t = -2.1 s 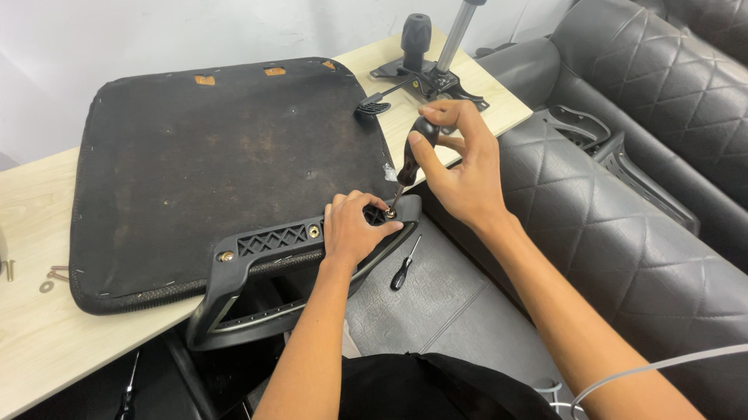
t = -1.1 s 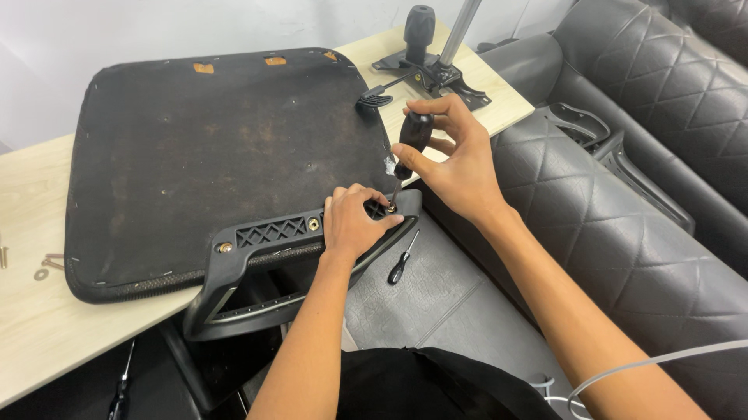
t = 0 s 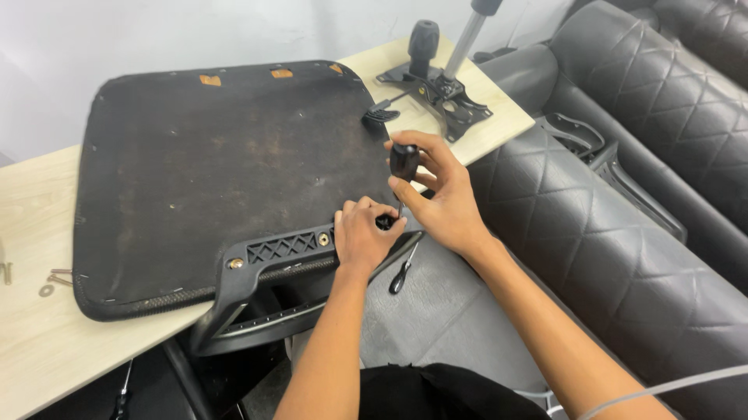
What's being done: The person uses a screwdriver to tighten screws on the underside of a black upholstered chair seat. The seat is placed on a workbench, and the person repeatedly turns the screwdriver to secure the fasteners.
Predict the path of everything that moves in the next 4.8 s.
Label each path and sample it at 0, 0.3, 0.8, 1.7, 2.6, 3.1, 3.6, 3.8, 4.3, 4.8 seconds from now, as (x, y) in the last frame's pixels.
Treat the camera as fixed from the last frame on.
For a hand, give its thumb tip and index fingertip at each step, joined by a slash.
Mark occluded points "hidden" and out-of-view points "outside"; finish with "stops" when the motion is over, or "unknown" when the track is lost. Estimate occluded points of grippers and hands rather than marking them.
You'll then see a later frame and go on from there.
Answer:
large black-handled screwdriver: (403, 170) (409, 174) (444, 172) (432, 165) (432, 173) (412, 166) (408, 169) (408, 160) (424, 165) (415, 157)
left hand: (404, 223)/(395, 218) (406, 218)/(397, 214) (406, 223)/(397, 219) (405, 220)/(396, 217) (401, 239)/(394, 215) stops
right hand: (392, 187)/(394, 139) (400, 186)/(409, 145) (425, 172)/(446, 130) (431, 161)/(449, 127) (422, 159)/(455, 149) (407, 163)/(432, 134) (396, 163)/(427, 134) (400, 167)/(423, 131) (413, 155)/(447, 141) (403, 159)/(428, 130)

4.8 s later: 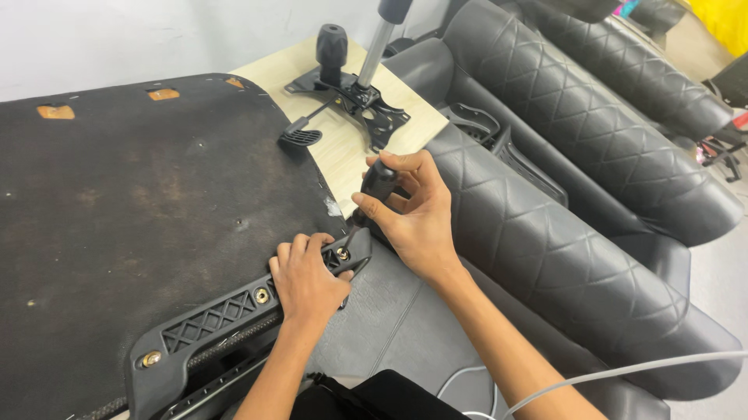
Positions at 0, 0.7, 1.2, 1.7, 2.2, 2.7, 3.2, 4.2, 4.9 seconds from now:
large black-handled screwdriver: (370, 196) (370, 200) (367, 204) (370, 200) (373, 199) (377, 203) (358, 204) (385, 204) (379, 200)
left hand: (348, 275)/(328, 241) (353, 277)/(331, 243) (353, 275)/(331, 241) (351, 274)/(332, 242) (352, 274)/(334, 242) (352, 275)/(334, 244) (345, 253)/(338, 238) (351, 256)/(342, 245) (342, 258)/(337, 246)
right hand: (355, 199)/(381, 164) (362, 206)/(383, 166) (349, 209)/(380, 166) (350, 192)/(387, 172) (358, 199)/(385, 166) (359, 187)/(396, 175) (354, 208)/(371, 171) (375, 180)/(415, 168) (368, 178)/(413, 162)

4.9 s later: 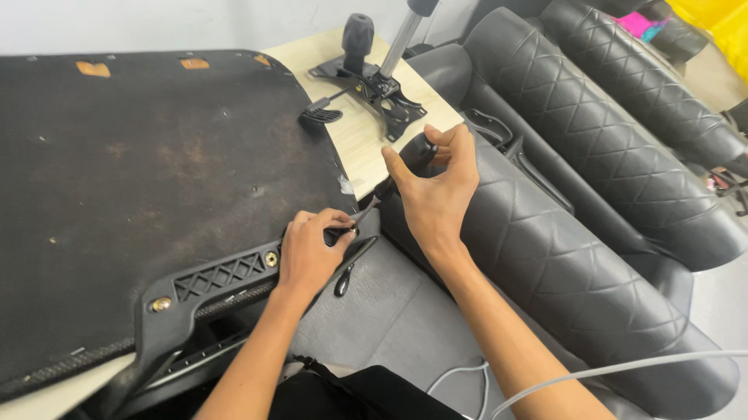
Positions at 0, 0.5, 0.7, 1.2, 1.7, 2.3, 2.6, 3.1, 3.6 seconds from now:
large black-handled screwdriver: (397, 174) (395, 172) (396, 177) (391, 190) (396, 175) (390, 174) stops
left hand: (351, 235)/(348, 223) (339, 241)/(332, 229) (338, 241)/(331, 233) (337, 245)/(331, 237) (337, 244)/(322, 242) (314, 261)/(272, 238) (311, 266)/(271, 241) stops
right hand: (389, 152)/(434, 140) (380, 170)/(420, 136) (378, 164)/(422, 144) (374, 178)/(419, 161) (386, 176)/(420, 133) (380, 170)/(420, 140) (371, 163)/(417, 134) (376, 156)/(425, 148) (368, 168)/(402, 123)

